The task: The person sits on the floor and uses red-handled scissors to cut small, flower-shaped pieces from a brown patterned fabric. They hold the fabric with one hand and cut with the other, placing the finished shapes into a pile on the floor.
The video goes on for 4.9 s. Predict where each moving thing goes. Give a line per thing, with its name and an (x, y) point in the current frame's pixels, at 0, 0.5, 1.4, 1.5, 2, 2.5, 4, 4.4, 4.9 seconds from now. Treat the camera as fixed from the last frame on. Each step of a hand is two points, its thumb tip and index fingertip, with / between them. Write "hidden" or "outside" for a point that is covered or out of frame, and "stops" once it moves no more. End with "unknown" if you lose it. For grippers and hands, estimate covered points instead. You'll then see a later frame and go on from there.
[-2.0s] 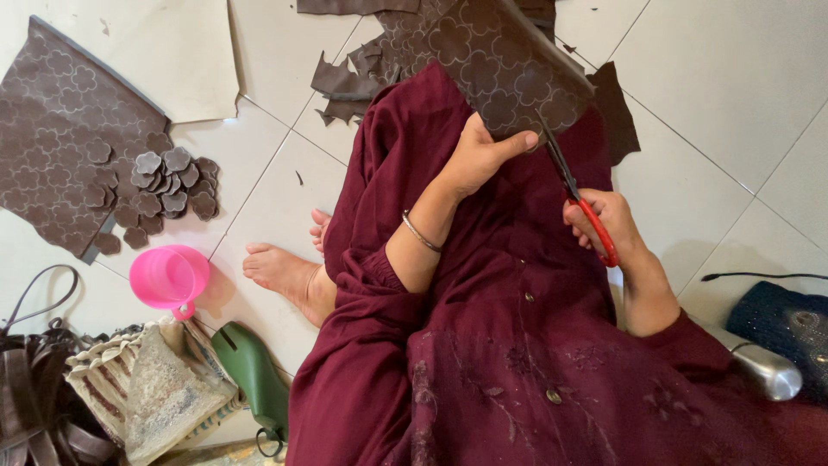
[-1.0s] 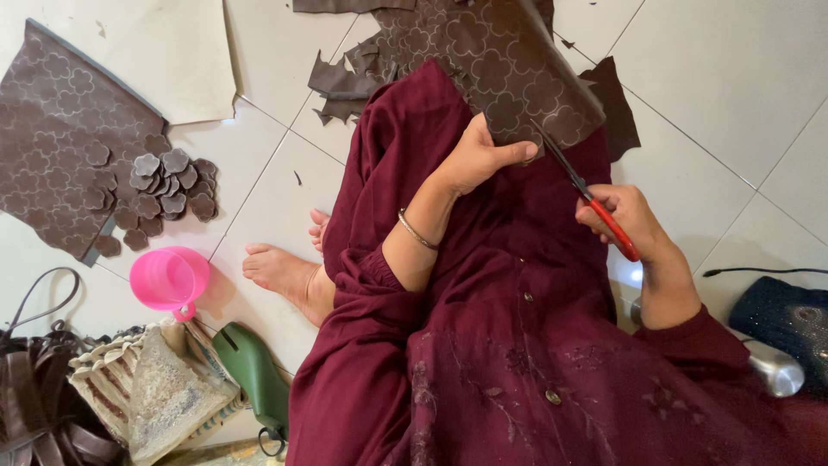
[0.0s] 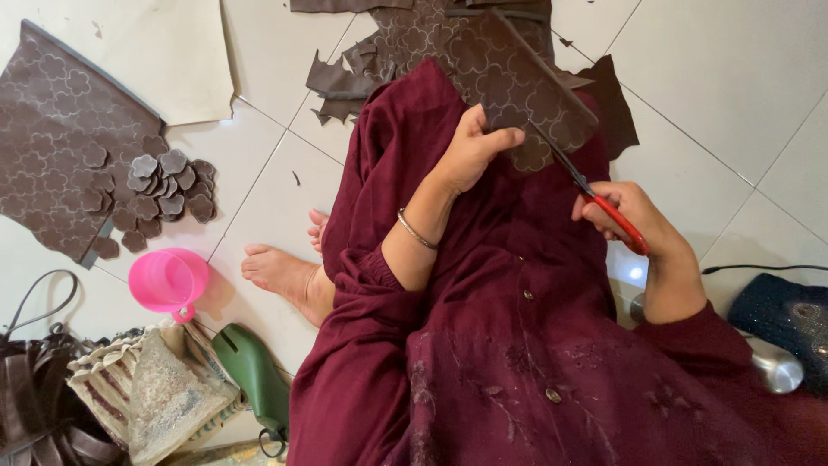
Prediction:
red-handled scissors: (587, 190) (586, 193) (578, 189) (579, 187) (574, 187) (569, 186) (575, 183) (582, 192) (581, 191)
brown flower-patterned fabric sheet: (523, 88) (526, 91) (523, 89) (524, 91) (525, 92) (525, 91) (518, 99) (533, 104) (536, 105)
left hand: (518, 134)/(524, 110) (531, 148)/(534, 116) (531, 147)/(529, 109) (532, 148)/(529, 108) (532, 150)/(530, 109) (533, 148)/(533, 112) (519, 132)/(521, 112) (524, 144)/(519, 100) (527, 146)/(518, 99)
right hand: (579, 210)/(581, 219) (600, 203)/(583, 223) (588, 195)/(567, 218) (590, 195)/(571, 217) (579, 191)/(555, 213) (564, 188)/(548, 206) (565, 196)/(570, 207) (575, 199)/(570, 213) (575, 195)/(560, 213)

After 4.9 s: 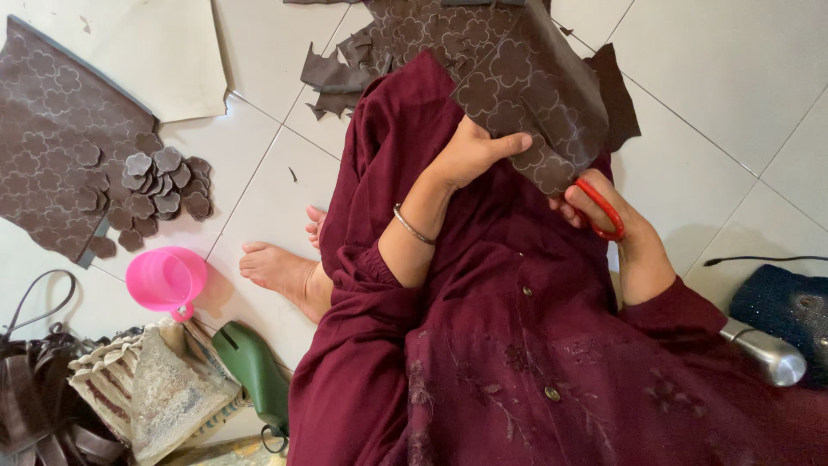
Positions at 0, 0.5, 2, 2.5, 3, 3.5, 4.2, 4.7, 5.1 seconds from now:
red-handled scissors: (581, 185) (580, 185) (570, 182) (572, 185) (565, 178) (574, 181) (575, 181) (575, 180) (633, 188)
left hand: (526, 140)/(517, 91) (527, 144)/(520, 95) (520, 144)/(522, 114) (521, 149)/(527, 110) (517, 127)/(514, 96) (520, 143)/(521, 74) (517, 135)/(521, 71) (514, 132)/(513, 62) (509, 122)/(510, 59)
right hand: (574, 190)/(560, 208) (575, 191)/(554, 205) (566, 197)/(554, 197) (568, 196)/(555, 192) (557, 187)/(570, 211) (570, 197)/(579, 217) (561, 200)/(583, 208) (569, 195)/(563, 215) (622, 221)/(618, 219)

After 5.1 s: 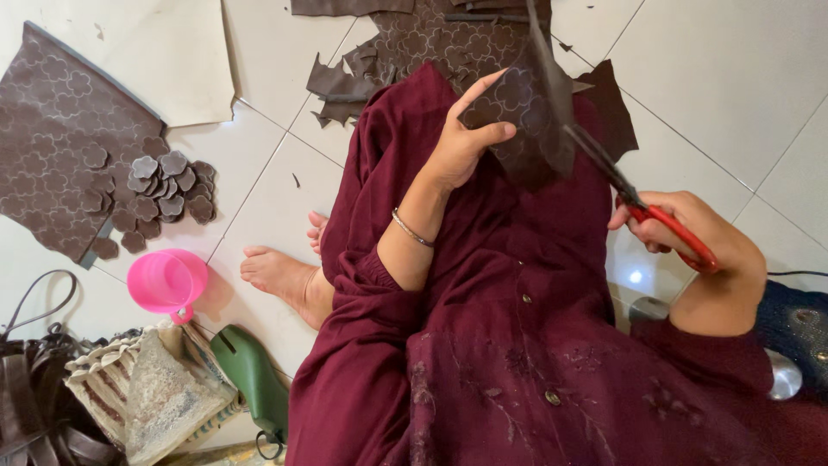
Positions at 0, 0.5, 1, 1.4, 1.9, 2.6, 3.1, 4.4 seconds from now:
red-handled scissors: (631, 198) (598, 206) (596, 217) (599, 222) (562, 200) (558, 198) (556, 196) (552, 189)
brown flower-patterned fabric sheet: (530, 106) (537, 118) (547, 136) (551, 131) (578, 123) (579, 121) (579, 115) (586, 113)
left hand: (511, 132)/(513, 72) (508, 142)/(527, 68) (521, 157)/(544, 90) (524, 152)/(539, 80) (533, 165)/(542, 81) (528, 168)/(542, 82) (530, 165)/(544, 78) (532, 169)/(539, 68)
right hand: (621, 230)/(617, 228) (624, 221)/(605, 228) (614, 239)/(587, 251) (610, 241)/(593, 253) (567, 213)/(553, 226) (569, 212)/(546, 223) (566, 209)/(550, 224) (564, 206)/(551, 216)

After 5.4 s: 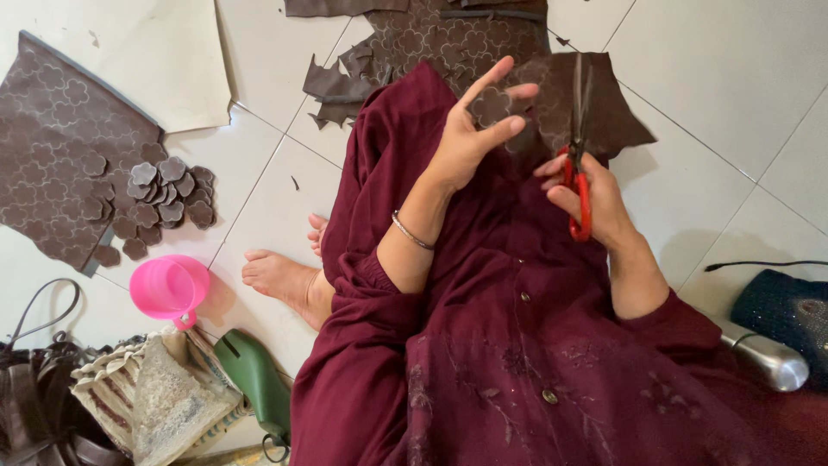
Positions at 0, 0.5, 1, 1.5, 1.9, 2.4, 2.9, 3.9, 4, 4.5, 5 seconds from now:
red-handled scissors: (577, 153) (626, 138) (625, 132) (542, 188) (538, 177) (536, 175) (534, 175) (543, 174) (545, 176) (553, 190) (562, 205)
brown flower-patterned fabric strip: (510, 122) (514, 122) (495, 123) (482, 129) (490, 128) (490, 129) (490, 130) (491, 130) (491, 130) (497, 135) (496, 138)
left hand: (519, 123)/(508, 61) (510, 112)/(519, 82) (521, 126)/(526, 101) (511, 124)/(507, 96) (521, 127)/(513, 98) (520, 127)/(513, 99) (517, 125)/(509, 100) (518, 127)/(512, 100) (518, 128)/(513, 101) (527, 140)/(524, 114) (531, 155)/(534, 134)
right hand: (552, 191)/(556, 173) (574, 156)/(589, 152) (584, 148)/(591, 145) (537, 202)/(517, 204) (538, 189)/(513, 194) (541, 187)/(514, 199) (544, 186)/(519, 206) (549, 183)/(532, 208) (552, 185)/(536, 211) (561, 195)/(547, 226) (574, 204)/(559, 242)

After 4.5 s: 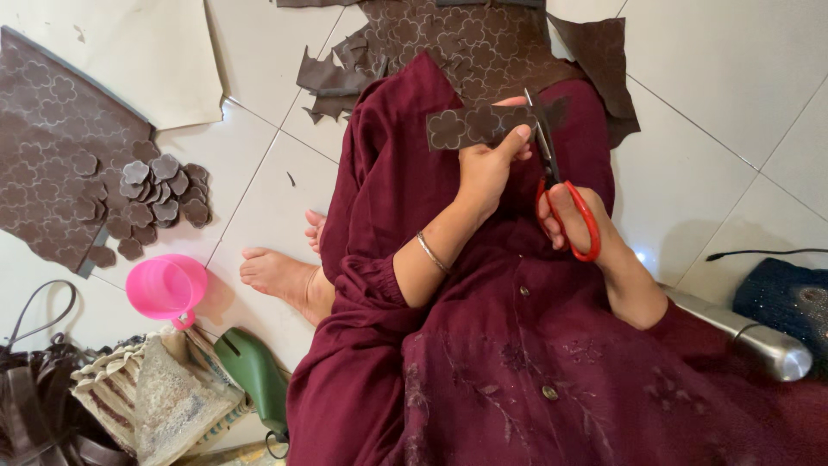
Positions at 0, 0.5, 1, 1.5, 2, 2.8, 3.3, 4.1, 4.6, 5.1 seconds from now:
red-handled scissors: (552, 180) (561, 196) (563, 194) (600, 128) (610, 132) (540, 157) (539, 155) (540, 155) (548, 164) (560, 190)
brown flower-patterned fabric strip: (494, 124) (493, 128) (492, 129) (521, 134) (522, 111) (516, 104) (513, 105) (511, 105) (508, 112) (507, 128)
left hand: (525, 129)/(521, 102) (530, 145)/(532, 122) (529, 148)/(531, 126) (561, 150)/(567, 124) (518, 119)/(522, 119) (516, 116)/(517, 118) (514, 114)/(516, 110) (513, 112)/(514, 108) (513, 117)/(512, 111) (521, 138)/(519, 137)
right hand: (560, 185)/(546, 217) (573, 194)/(559, 233) (574, 195)/(567, 238) (566, 161)/(567, 156) (590, 152)/(575, 148) (540, 178)/(514, 168) (550, 181)/(514, 176) (544, 177)/(522, 185) (558, 177)/(537, 200) (574, 193)/(551, 229)

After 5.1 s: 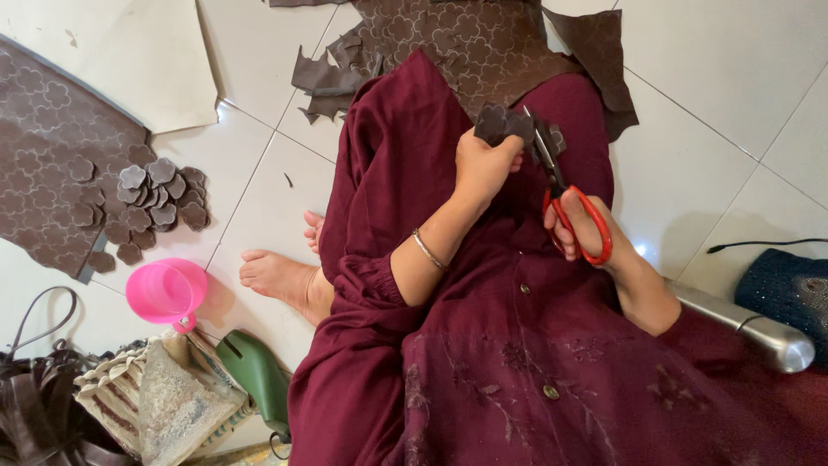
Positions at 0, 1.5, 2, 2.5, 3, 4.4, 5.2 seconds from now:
red-handled scissors: (559, 188) (581, 150) (549, 157) (549, 155) (552, 155) (564, 173) (560, 193)
brown flower-patterned fabric strip: (505, 126) (524, 93) (535, 99) (532, 97) (533, 95) (520, 123) (516, 142)
left hand: (519, 136)/(518, 135) (515, 112)/(522, 113) (530, 118)/(525, 86) (528, 118)/(522, 85) (528, 116)/(522, 86) (528, 131)/(520, 100) (532, 145)/(522, 128)
right hand: (573, 190)/(551, 227) (571, 171)/(554, 166) (546, 178)/(525, 169) (556, 175)/(525, 178) (558, 173)/(535, 185) (572, 180)/(556, 211) (575, 194)/(552, 231)

